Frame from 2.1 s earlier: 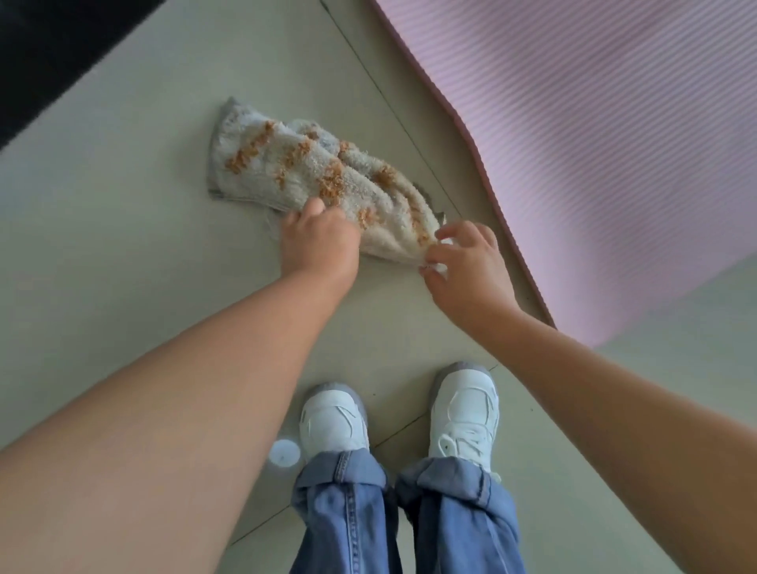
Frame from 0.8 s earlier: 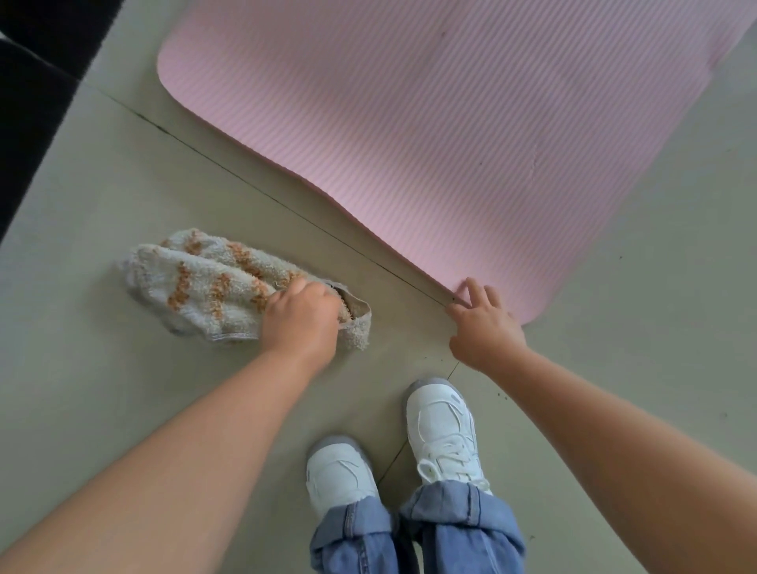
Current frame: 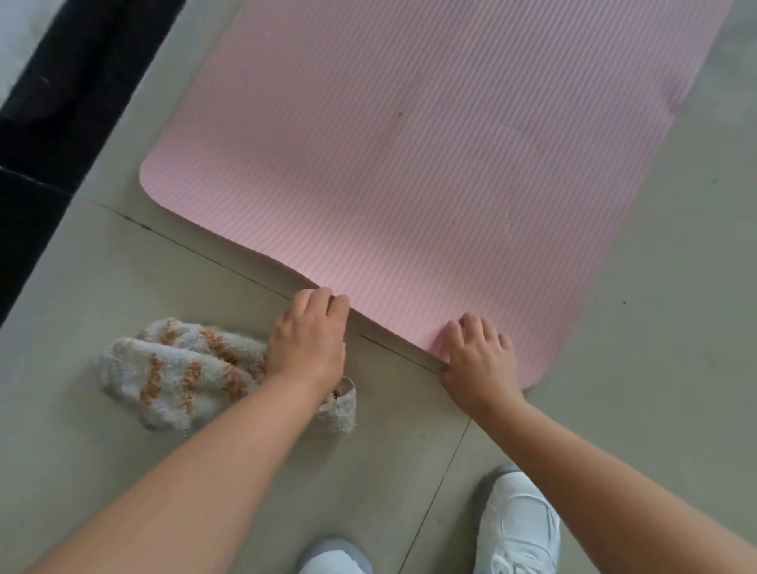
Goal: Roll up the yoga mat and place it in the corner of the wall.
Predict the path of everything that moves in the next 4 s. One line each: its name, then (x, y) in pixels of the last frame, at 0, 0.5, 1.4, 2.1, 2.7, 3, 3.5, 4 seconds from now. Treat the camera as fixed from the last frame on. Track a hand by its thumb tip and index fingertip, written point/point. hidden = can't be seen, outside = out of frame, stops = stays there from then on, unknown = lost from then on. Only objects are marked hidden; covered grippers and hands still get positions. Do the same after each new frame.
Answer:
pink yoga mat: (438, 148) (474, 108) (485, 75) (509, 21) outside outside outside outside
left hand: (343, 323)/(344, 282) (390, 163)/(393, 142) (355, 175)/(400, 110) (389, 108)/(398, 79) (403, 78)/(410, 69) (390, 133)/(405, 88) (408, 162)/(408, 80) (489, 60)/(463, 72)
right hand: (446, 355)/(450, 322) (532, 211)/(525, 217) (497, 311)/(519, 225) (528, 186)/(531, 170) (527, 185)/(538, 123) (540, 212)/(519, 149) (499, 222)/(525, 145) (564, 113)/(554, 95)

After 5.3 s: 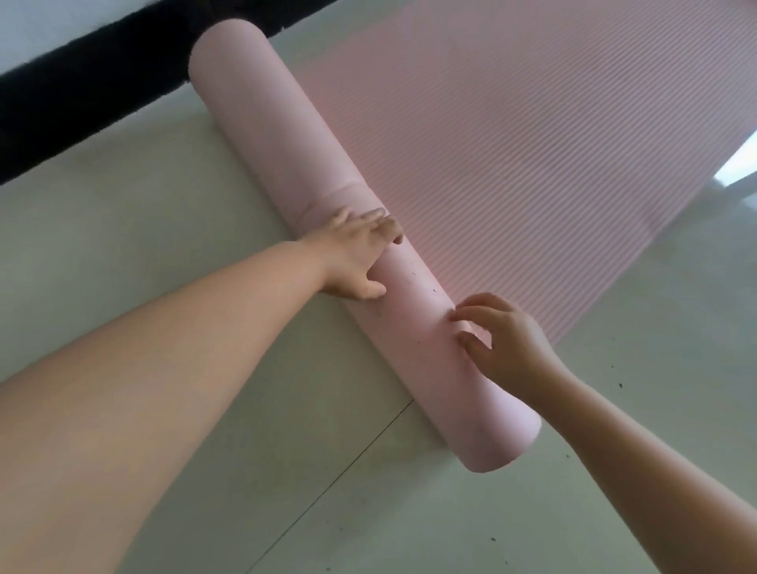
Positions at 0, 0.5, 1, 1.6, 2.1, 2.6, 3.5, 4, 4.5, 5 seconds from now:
pink yoga mat: (450, 189) (455, 175) (474, 175) (480, 133) (477, 121) (508, 127) (590, 119) (601, 106) (619, 100) (631, 72)
left hand: (385, 286)/(396, 238) (386, 271)/(400, 209) (409, 255)/(412, 213) (440, 226)/(418, 196) (390, 250)/(434, 196) (432, 239)/(460, 174) (521, 188)/(523, 141) (547, 169)/(534, 123) (582, 140)/(562, 108) (575, 160)/(583, 126)
right hand: (456, 332)/(443, 311) (438, 368)/(459, 284) (463, 351)/(459, 276) (443, 333)/(464, 278) (479, 343)/(501, 261) (492, 292)/(500, 259) (580, 200)/(597, 192) (594, 226)/(574, 173) (625, 195)/(598, 173) (664, 189)/(643, 186)

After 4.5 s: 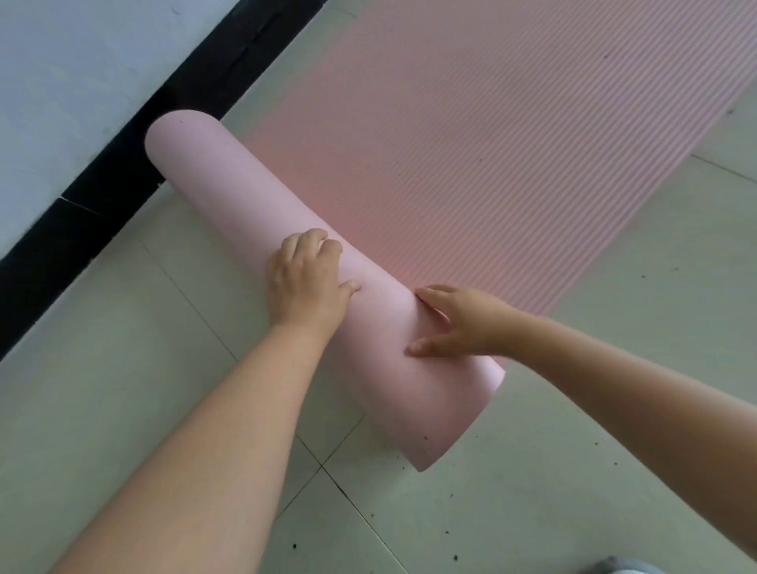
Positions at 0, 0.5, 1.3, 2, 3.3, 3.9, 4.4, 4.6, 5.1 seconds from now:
pink yoga mat: (396, 225) (358, 220) (382, 154) (426, 133) (460, 62) (577, 13) outside outside outside
left hand: (354, 285)/(333, 250) (311, 335)/(347, 273) (452, 217)/(448, 173) (442, 269)/(433, 203) (487, 151)/(500, 111) (635, 58)/(575, 45) outside (687, 11)/(631, 14) outside
right hand: (404, 348)/(409, 299) (404, 365)/(412, 341) (488, 289)/(488, 262) (537, 239)/(563, 176) (578, 278)/(580, 171) (737, 128)/(695, 113) (721, 73)/(728, 20) (733, 65)/(723, 28) outside

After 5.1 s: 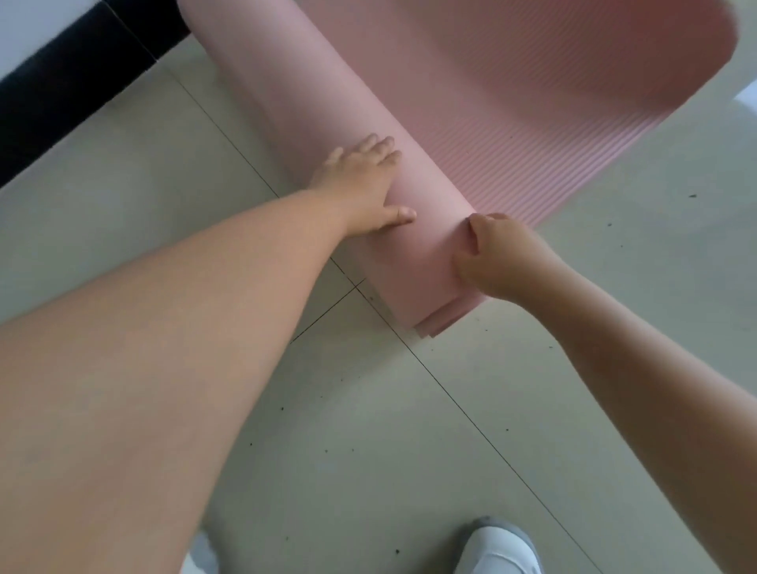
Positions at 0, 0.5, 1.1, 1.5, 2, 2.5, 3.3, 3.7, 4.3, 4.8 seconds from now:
pink yoga mat: (361, 130) (385, 97) (393, 54) (396, 45) outside outside outside outside outside outside
left hand: (412, 210)/(395, 142) (432, 126)/(437, 100) (426, 165)/(490, 56) (456, 128)/(457, 79) (562, 58)/(550, 28) outside outside outside outside outside
right hand: (464, 234)/(469, 240) (492, 231)/(491, 189) (459, 233)/(552, 160) (489, 190)/(529, 112) (581, 115)/(614, 96) (671, 39)/(684, 37) outside outside outside outside

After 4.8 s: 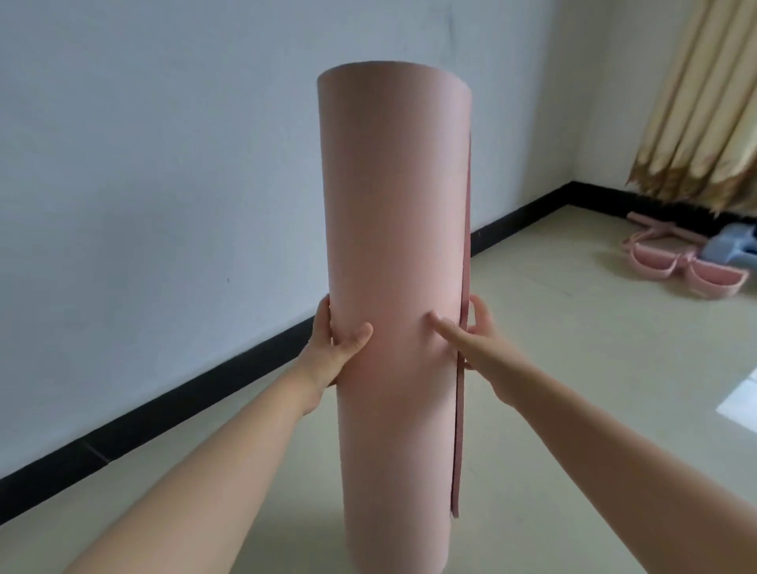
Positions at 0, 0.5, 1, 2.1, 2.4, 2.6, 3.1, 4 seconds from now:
pink yoga mat: (396, 314) (374, 219) (388, 204) (406, 190) (381, 177) (346, 67) outside outside
left hand: (391, 312)/(354, 289) (302, 87)/(344, 149) (380, 113)/(320, 97) (363, 154)/(350, 101) (359, 154)/(337, 120) (343, 165)/(320, 126) (319, 111)/(337, 79) outside
right hand: (424, 313)/(443, 308) (480, 152)/(447, 206) (482, 31)/(493, 68) (452, 135)/(477, 120) (425, 132)/(443, 125) (399, 133)/(427, 120) (507, 81)/(516, 109) outside

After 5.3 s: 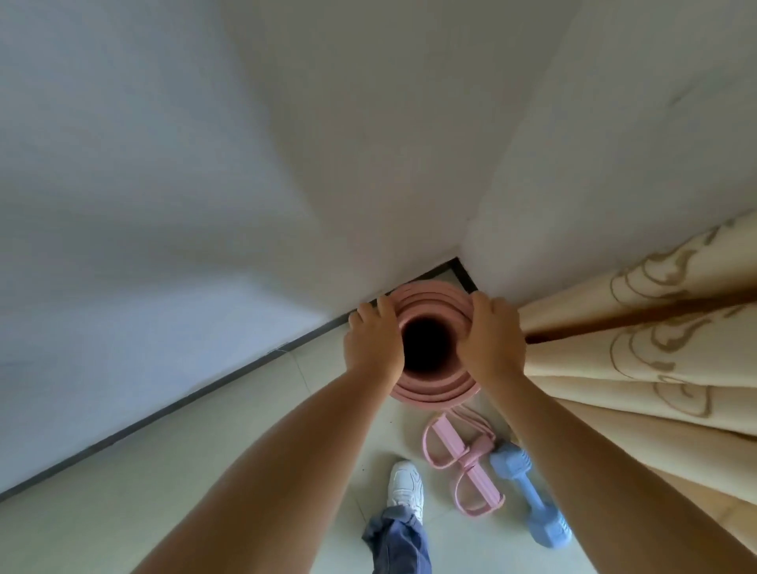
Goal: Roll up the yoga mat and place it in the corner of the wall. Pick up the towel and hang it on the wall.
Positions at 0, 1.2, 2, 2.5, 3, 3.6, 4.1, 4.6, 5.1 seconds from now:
pink yoga mat: (428, 346) outside hidden hidden hidden hidden hidden hidden hidden
left hand: (386, 331)/(377, 292) outside unknown
right hand: (460, 326)/(471, 296) outside unknown

